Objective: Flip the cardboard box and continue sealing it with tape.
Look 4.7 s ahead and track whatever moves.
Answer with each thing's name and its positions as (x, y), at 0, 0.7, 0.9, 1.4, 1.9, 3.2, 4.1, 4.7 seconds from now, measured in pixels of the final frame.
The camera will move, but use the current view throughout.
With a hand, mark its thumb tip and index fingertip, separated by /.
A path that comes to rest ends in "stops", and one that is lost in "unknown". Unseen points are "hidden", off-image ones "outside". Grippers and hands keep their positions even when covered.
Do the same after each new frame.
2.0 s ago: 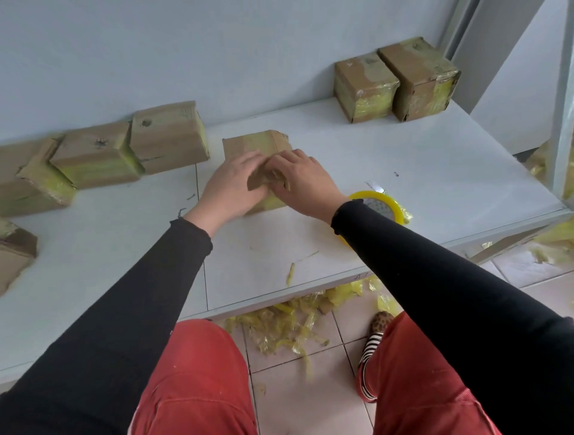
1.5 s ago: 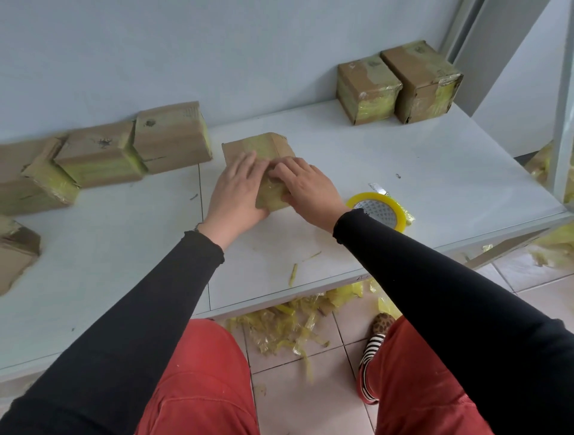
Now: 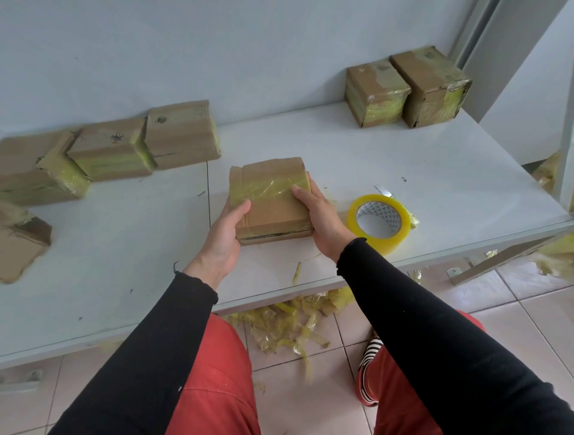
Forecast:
small taped cardboard box: (271, 201) (281, 224) (280, 226) (275, 228) (270, 231) (278, 231) (301, 175) (301, 175)
yellow tape roll: (378, 223) (378, 223) (378, 223) (378, 223) (378, 223) (378, 223) (378, 223) (373, 238)
small utility knife: (400, 207) (400, 207) (400, 207) (400, 207) (400, 207) (400, 207) (385, 192) (378, 195)
left hand: (253, 201)/(254, 188) (239, 181)/(268, 188) (253, 179)/(268, 188) (252, 177)/(273, 197) (245, 193)/(243, 178) (267, 200)/(247, 173) (338, 179)/(342, 149) (395, 224)/(377, 201)
right hand: (287, 188)/(298, 171) (316, 208)/(300, 197) (315, 208)/(299, 196) (306, 217)/(296, 204) (299, 222)/(283, 197) (289, 215)/(295, 188) (385, 180)/(383, 174) (389, 194)/(387, 202)

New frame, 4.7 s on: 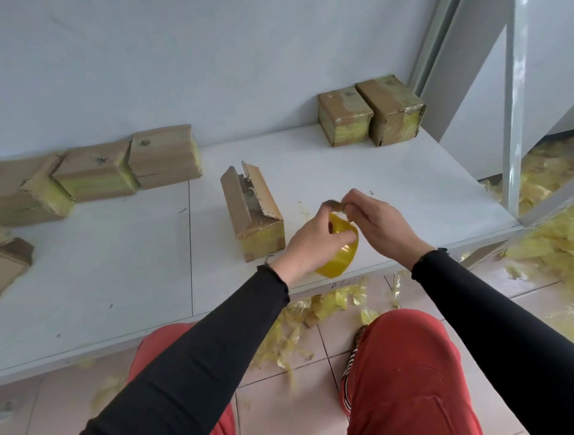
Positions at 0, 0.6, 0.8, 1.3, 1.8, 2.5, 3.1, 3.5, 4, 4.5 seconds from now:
yellow tape roll: (337, 246) (266, 235) (273, 238) (273, 243) (276, 249) (282, 279) (284, 250) (280, 258) (280, 264) (278, 259)
small utility knife: (338, 206) (320, 217) (297, 242) (327, 264) (314, 292) (305, 271) (306, 229) (298, 238) (295, 244) (291, 242)
left hand: (356, 232)/(342, 212) (271, 198)/(276, 197) (269, 195)/(276, 194) (264, 204)/(260, 206) (249, 187)/(264, 206) (230, 155)/(231, 165) (247, 151)/(246, 164) (239, 151)/(240, 165) (241, 165)/(240, 177) (253, 184)/(252, 188)
right hand: (349, 205)/(349, 213) (325, 218)/(315, 226) (302, 234)/(290, 238) (286, 306)/(302, 268) (285, 290)/(292, 277) (286, 278)/(297, 293) (297, 237)/(279, 245) (281, 245)/(278, 253) (278, 252)/(277, 260) (276, 250)/(275, 257)

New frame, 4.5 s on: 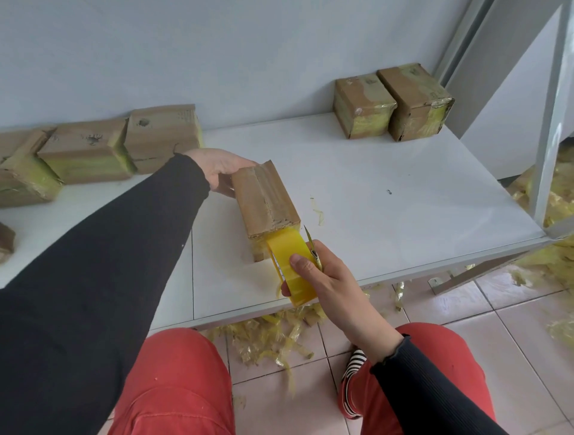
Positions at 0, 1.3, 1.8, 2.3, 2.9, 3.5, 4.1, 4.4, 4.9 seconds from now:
small taped cardboard box: (266, 209) (265, 212) (263, 214) (264, 219) (261, 197) (250, 195) (259, 188) (263, 207) (264, 210)
yellow tape roll: (294, 265) (297, 267) (294, 270) (294, 274) (259, 142) (272, 165) (290, 207) (270, 176) (261, 163)
small utility knife: (313, 249) (319, 251) (314, 252) (317, 268) (302, 143) (307, 143) (315, 175) (307, 162) (295, 160)
left hand: (264, 176)/(263, 181) (238, 171)/(258, 182) (242, 172)/(256, 183) (258, 247)/(248, 182) (238, 160)/(245, 169) (252, 203)/(235, 139) (250, 172)/(246, 149) (241, 171)/(240, 157) (252, 200)/(262, 165)
right hand: (293, 256)/(291, 263) (298, 258)/(294, 260) (295, 261)/(290, 260) (300, 271)/(285, 273) (284, 136)/(269, 148) (290, 139)/(287, 169) (301, 169)/(299, 203) (293, 168)/(289, 184) (280, 162)/(264, 170)

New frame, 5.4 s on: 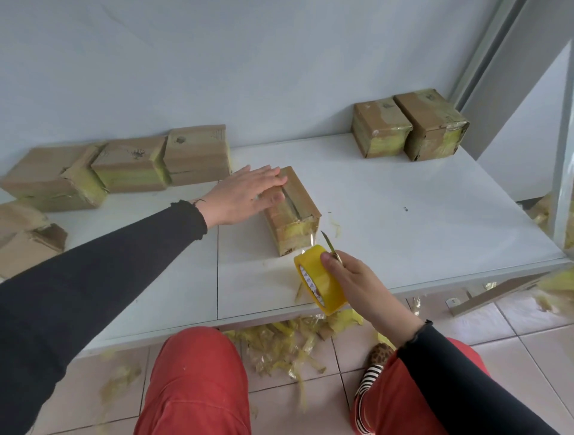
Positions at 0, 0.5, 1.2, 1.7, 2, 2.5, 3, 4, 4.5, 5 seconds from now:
small taped cardboard box: (290, 210) (291, 212) (281, 203) (291, 202) (291, 193) (296, 197) (288, 187) stops
yellow tape roll: (321, 279) (324, 282) (322, 196) (295, 158) (318, 241) (306, 266) (285, 276) (282, 267) (277, 267) (292, 278)
small utility knife: (333, 250) (337, 259) (366, 181) (328, 165) (338, 217) (325, 247) (303, 256) (296, 225) (305, 188) (338, 202)
left hand: (286, 194)/(284, 177) (330, 211)/(292, 183) (281, 186)/(282, 195) (267, 178)/(293, 165) (266, 162)/(290, 157) (343, 181)/(304, 147) (315, 132)/(299, 113) (284, 234)/(288, 233) (284, 233)/(287, 233) (300, 248)/(305, 247)
right hand: (321, 249)/(333, 273) (321, 254)/(325, 279) (347, 181)/(331, 200) (315, 175)/(298, 174) (326, 223)/(333, 248) (310, 243)/(305, 268) (286, 252)/(280, 269) (303, 218)/(317, 228) (317, 201)/(302, 173) (343, 206)/(339, 213)

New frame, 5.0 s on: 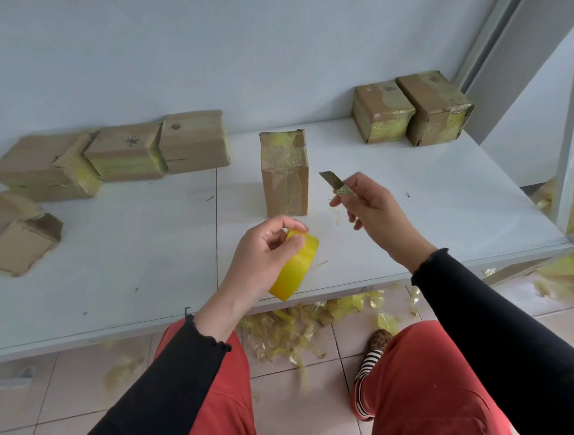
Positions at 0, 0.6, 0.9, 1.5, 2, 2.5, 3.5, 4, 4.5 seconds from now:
small taped cardboard box: (285, 173) (285, 173) (285, 173) (285, 173) (285, 173) (284, 174) (286, 207) (291, 207) (285, 215)
yellow tape roll: (292, 265) (333, 241) (355, 219) (366, 225) stops
small utility knife: (340, 187) (362, 225) (394, 219) (400, 222) stops
left hand: (300, 235)/(306, 234) (343, 236)/(330, 210) (381, 235)/(373, 224) (292, 184)/(300, 175) (280, 176)/(283, 158) (281, 195)/(278, 161) (284, 203)/(281, 176) (266, 184)/(277, 189) (248, 204)/(259, 191)
right hand: (344, 192)/(340, 199) (360, 213)/(349, 212) (393, 211)/(390, 208) (331, 169)/(326, 162) (297, 170)/(299, 164) (295, 196)/(300, 167) (285, 220)/(292, 190) (310, 196)/(336, 187) (281, 237)/(293, 215)

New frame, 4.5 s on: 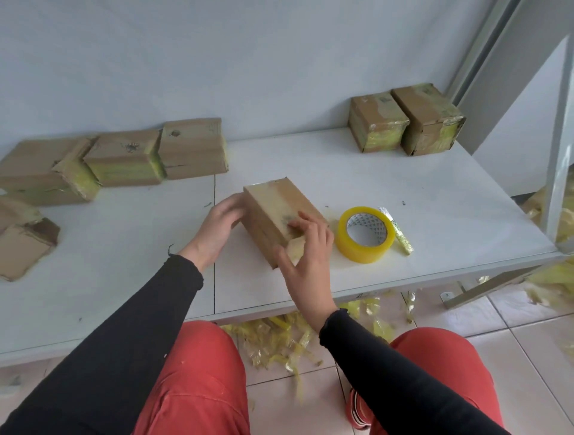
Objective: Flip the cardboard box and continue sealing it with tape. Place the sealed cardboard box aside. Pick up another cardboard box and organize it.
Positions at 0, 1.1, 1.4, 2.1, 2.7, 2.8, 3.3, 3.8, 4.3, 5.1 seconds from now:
small taped cardboard box: (283, 222) (333, 131) (340, 127) stops
cardboard box with a star-shaped hole: (193, 148) (193, 148) (193, 148) (193, 148) (204, 157) (218, 171) (274, 232) (272, 230) (270, 232) (277, 237)
left hand: (246, 211)/(257, 198) (324, 133)/(319, 133) (330, 123)/(326, 128) (211, 160)/(217, 147) (179, 166)/(167, 157) (190, 173)/(182, 168) (245, 212)/(244, 199) (262, 223)/(241, 203) (264, 226)/(252, 205) (269, 215)/(248, 202)
right hand: (279, 244)/(291, 222) (359, 136)/(360, 126) (362, 131)/(359, 119) (267, 158)/(262, 147) (224, 165)/(231, 150) (240, 182)/(250, 169) (296, 260)/(313, 254) (309, 225)/(313, 218) (301, 217)/(291, 206) (287, 216)/(290, 203)

